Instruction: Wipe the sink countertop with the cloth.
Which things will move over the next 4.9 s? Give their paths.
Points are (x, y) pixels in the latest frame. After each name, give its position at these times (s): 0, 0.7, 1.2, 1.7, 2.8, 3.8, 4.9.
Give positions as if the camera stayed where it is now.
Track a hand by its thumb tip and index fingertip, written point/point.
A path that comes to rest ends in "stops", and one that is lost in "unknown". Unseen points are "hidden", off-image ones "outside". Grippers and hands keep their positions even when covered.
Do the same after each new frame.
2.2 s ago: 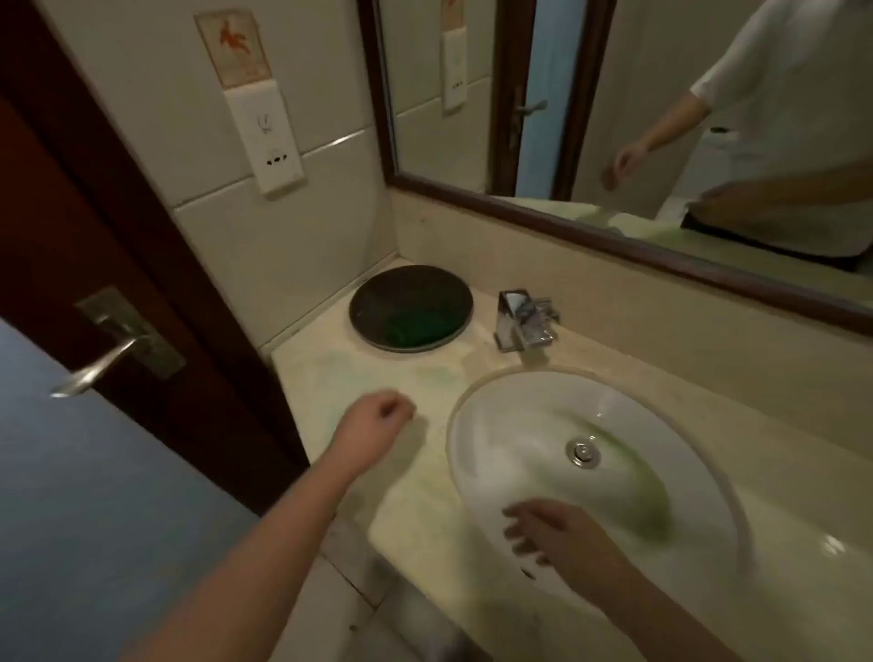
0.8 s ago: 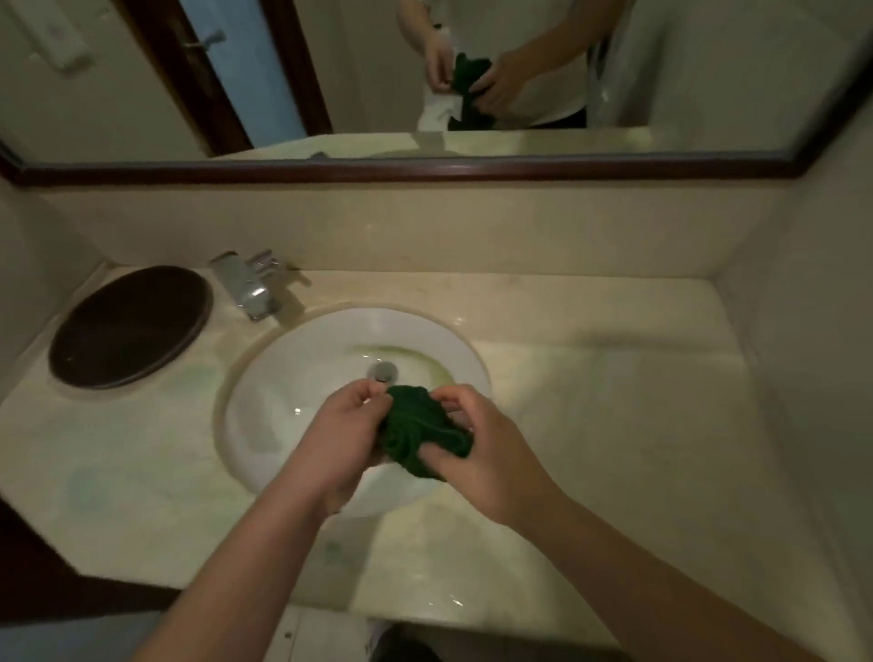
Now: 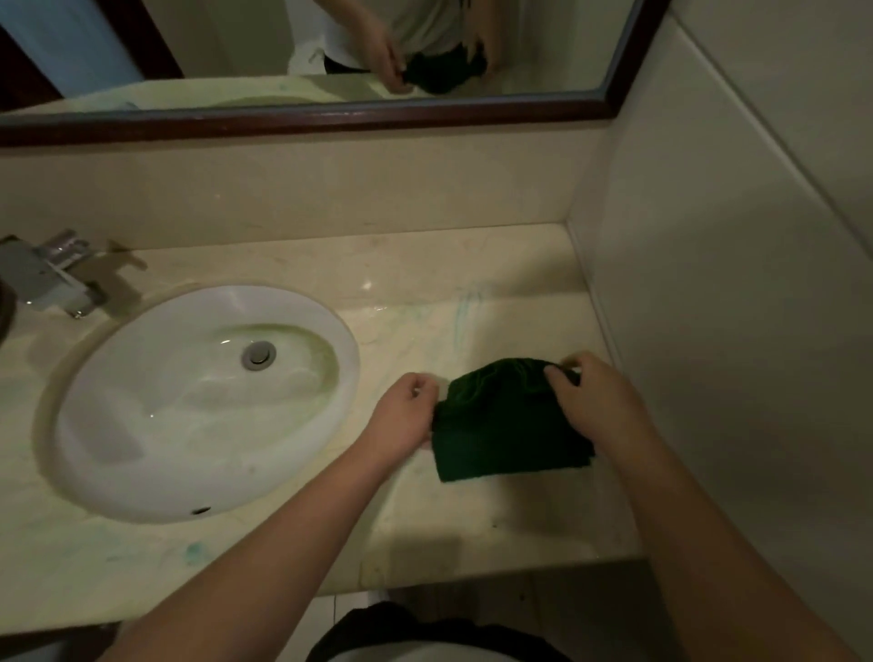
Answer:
green cloth: (509, 423) (537, 310) (488, 359) (500, 315) (488, 534) (426, 284) (396, 391)
left hand: (433, 385)/(443, 391) (410, 348)/(385, 316) (408, 348)/(385, 317) (422, 379)/(394, 342) (419, 432)/(396, 387) (381, 472)/(363, 425) (370, 474)/(361, 424)
right hand: (546, 367)/(559, 367) (509, 305)/(549, 286) (459, 390)/(474, 347) (460, 318)/(487, 287) (459, 524)/(489, 467) (397, 285)/(427, 257) (373, 401)/(388, 357)

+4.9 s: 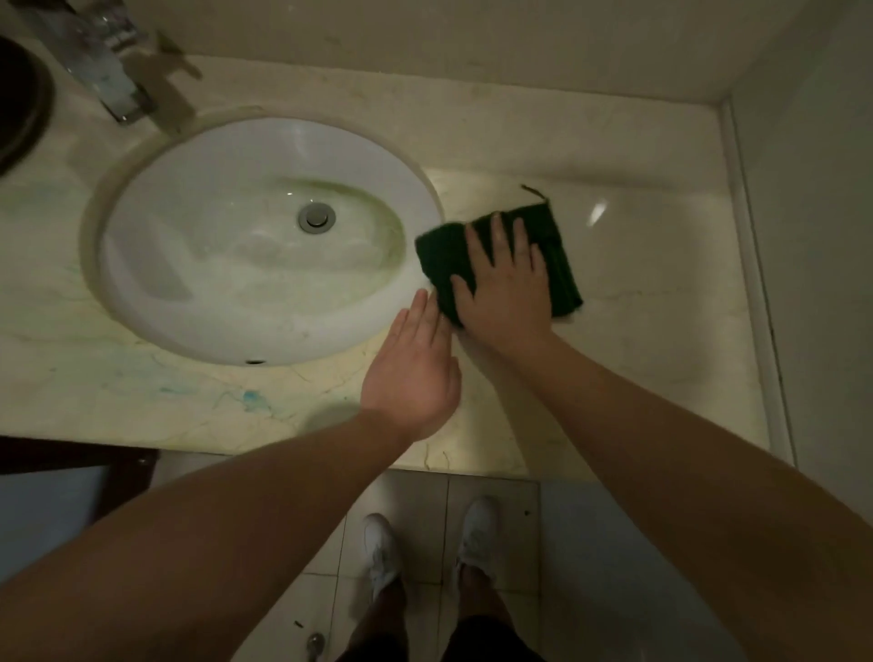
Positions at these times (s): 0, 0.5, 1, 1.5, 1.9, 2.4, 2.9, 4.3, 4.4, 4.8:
green cloth: (498, 263) (520, 378) (345, 375) (475, 377) (253, 414) (181, 403) (10, 366) outside outside outside
left hand: (449, 355)/(444, 300) (567, 386)/(554, 326) (372, 349)/(339, 313) (512, 389)/(490, 334) (273, 411)/(263, 353) (210, 401)/(206, 340) (35, 359)/(19, 303) outside outside outside
right hand: (458, 277)/(479, 232) (608, 366)/(631, 316) (539, 385)/(575, 334) (556, 389)/(576, 339) (343, 404)/(378, 344) (269, 382)/(329, 344) (200, 384)/(260, 341) (15, 336)/(62, 287) stops

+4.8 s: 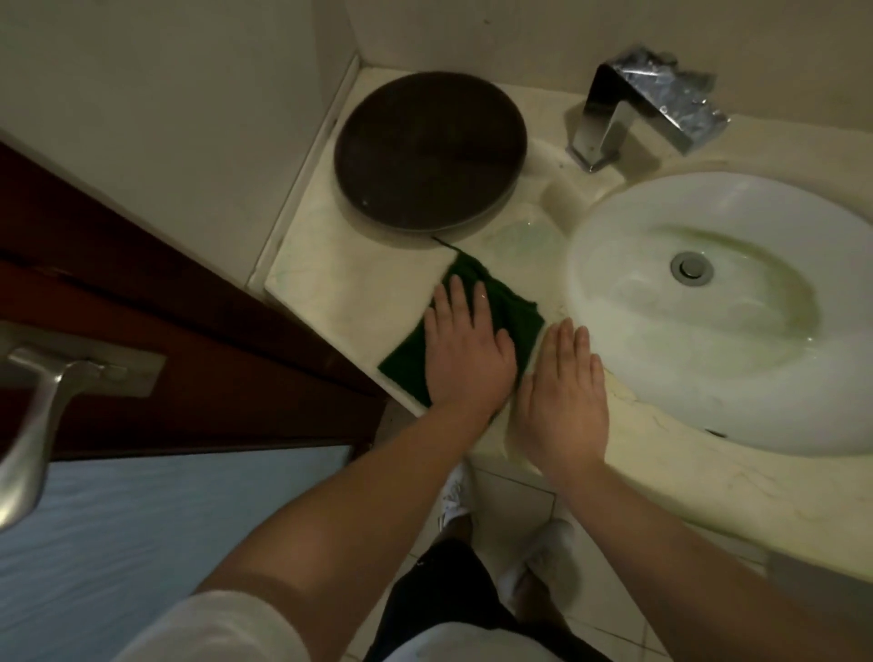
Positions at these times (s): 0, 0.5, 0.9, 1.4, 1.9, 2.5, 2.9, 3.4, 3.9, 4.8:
green cloth: (461, 334) (438, 319) (513, 251) (519, 302) (543, 194) (509, 279) (430, 245) (493, 346) (556, 357) (788, 335)
left hand: (498, 329)/(471, 284) (471, 304)/(438, 263) (553, 243)/(528, 203) (460, 267)/(449, 225) (435, 279)/(411, 236) (352, 290)/(340, 255) (335, 300)/(306, 264) (361, 292)/(336, 253) (479, 316)/(457, 268) (723, 327)/(725, 305)
right hand: (533, 377)/(559, 332) (561, 389)/(565, 344) (560, 384)/(560, 339) (530, 332)/(553, 281) (507, 213)/(534, 172) (469, 293)/(512, 256) (373, 235)/(425, 220) (455, 392)/(469, 336) (499, 377)/(534, 328) (870, 306)/(790, 300)

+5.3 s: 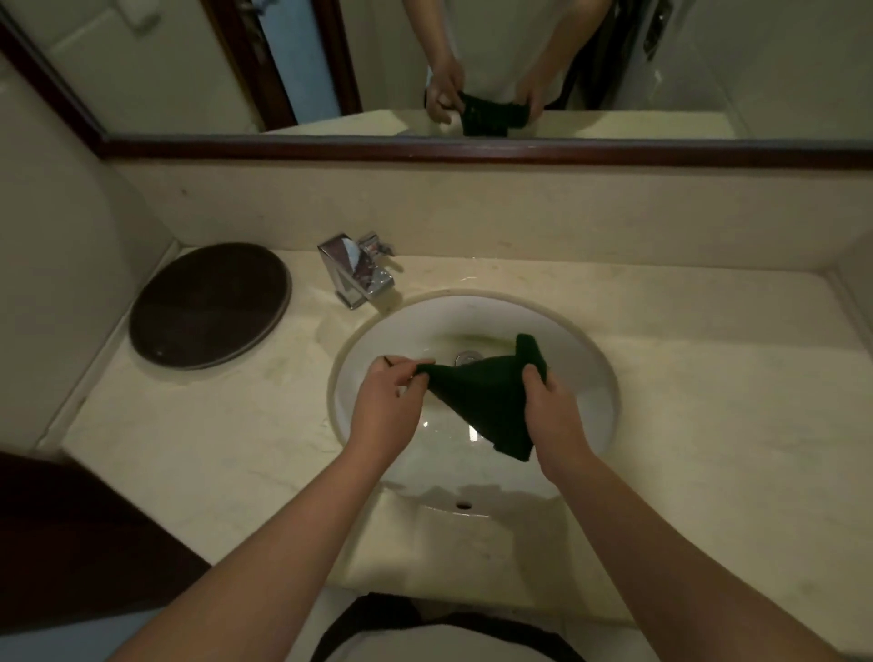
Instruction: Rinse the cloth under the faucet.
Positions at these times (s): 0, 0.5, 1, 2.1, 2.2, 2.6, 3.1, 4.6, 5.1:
green cloth: (488, 396) (447, 366) (396, 334) (390, 322) (392, 329) (400, 317) (420, 329) (397, 336) (397, 342)
left hand: (421, 371)/(435, 358) (440, 323)/(451, 307) (409, 353)/(407, 340) (391, 294)/(389, 284) (392, 298)/(392, 284) (385, 307)/(386, 312) (417, 339)/(415, 330) (385, 327)/(388, 324) (374, 331)/(386, 338)
right hand: (526, 364)/(509, 369) (456, 353)/(464, 333) (424, 308)/(409, 293) (416, 308)/(402, 298) (419, 325)/(409, 318) (430, 293)/(424, 295) (431, 318)/(425, 315) (410, 303)/(404, 313) (414, 327)/(410, 335)

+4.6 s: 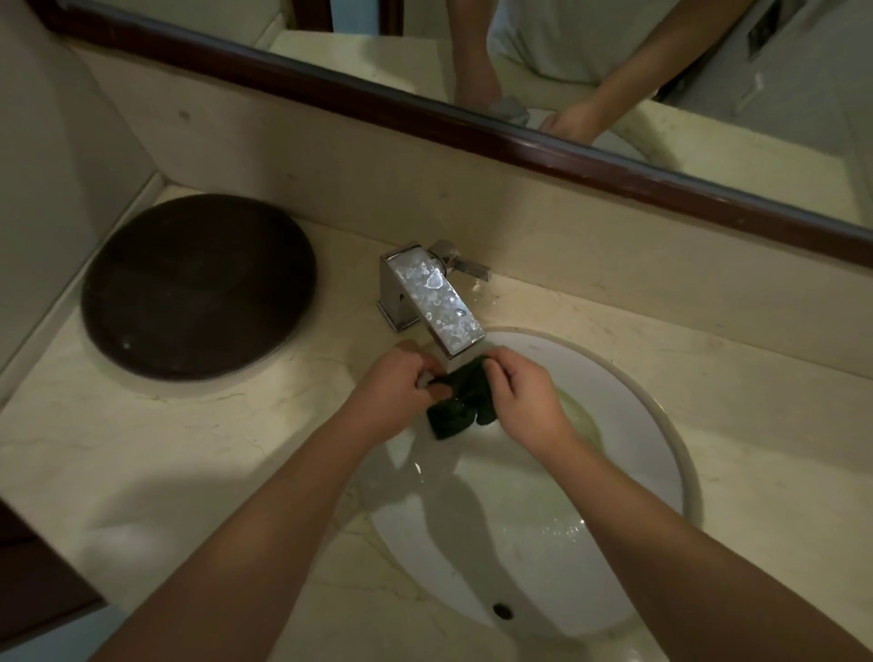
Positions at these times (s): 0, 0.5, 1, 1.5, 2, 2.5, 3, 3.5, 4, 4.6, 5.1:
green cloth: (462, 399) (466, 412) (469, 393) (461, 405) (495, 380) (519, 388) (456, 384) (462, 386) (491, 375) (471, 390) (454, 381)
left hand: (449, 384)/(450, 376) (440, 393)/(446, 396) (427, 347)/(437, 352) (467, 380)/(480, 365) (490, 387)/(471, 379) (478, 348)/(475, 342) (426, 321)/(445, 324) (436, 323)/(449, 333) (466, 340)/(474, 343) (456, 334)/(478, 337) (442, 323)/(461, 320)
right hand: (489, 361)/(475, 367) (488, 394)/(489, 414) (511, 392)/(500, 382) (456, 404)/(445, 372) (503, 360)/(499, 356) (552, 376)/(532, 375) (468, 363)/(453, 361) (470, 354)/(447, 355) (505, 356)/(483, 360) (496, 360)/(458, 365) (459, 365)/(445, 361)

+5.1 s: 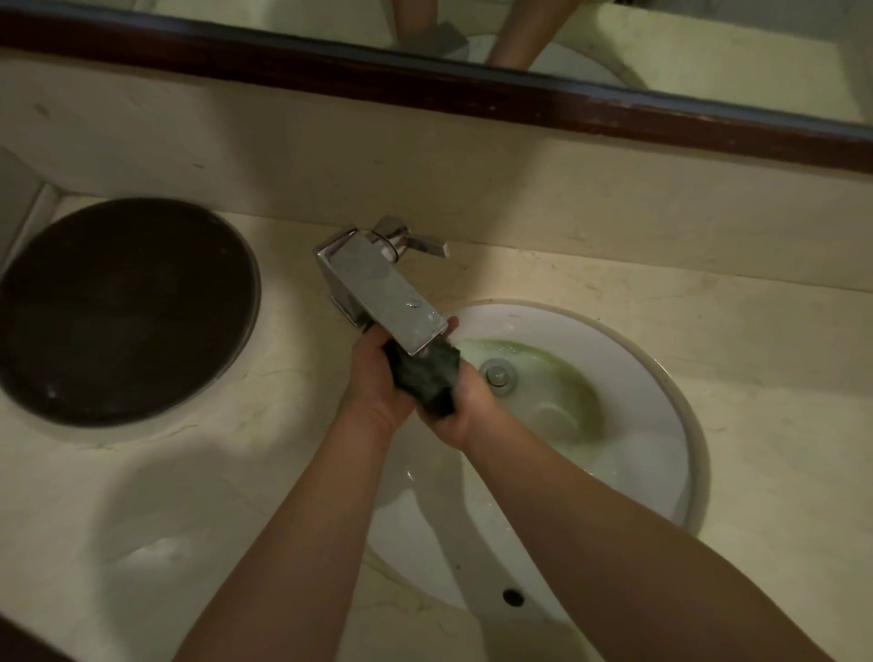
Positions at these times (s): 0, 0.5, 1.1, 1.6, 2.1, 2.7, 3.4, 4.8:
green cloth: (427, 373) (445, 398) (426, 387) (456, 395) (419, 384) (395, 367) (470, 359) (554, 463)
left hand: (402, 313)/(423, 306) (419, 345)/(422, 345) (395, 339)/(414, 350) (431, 327)/(438, 351) (391, 323)/(412, 320) (368, 304)/(370, 331) (416, 317)/(431, 330) (532, 367)/(533, 397)
right hand: (433, 352)/(417, 350) (454, 376)/(444, 372) (433, 355)/(406, 364) (456, 374)/(451, 370) (441, 357)/(416, 361) (427, 329)/(392, 338) (494, 315)/(479, 326) (593, 387)/(551, 422)

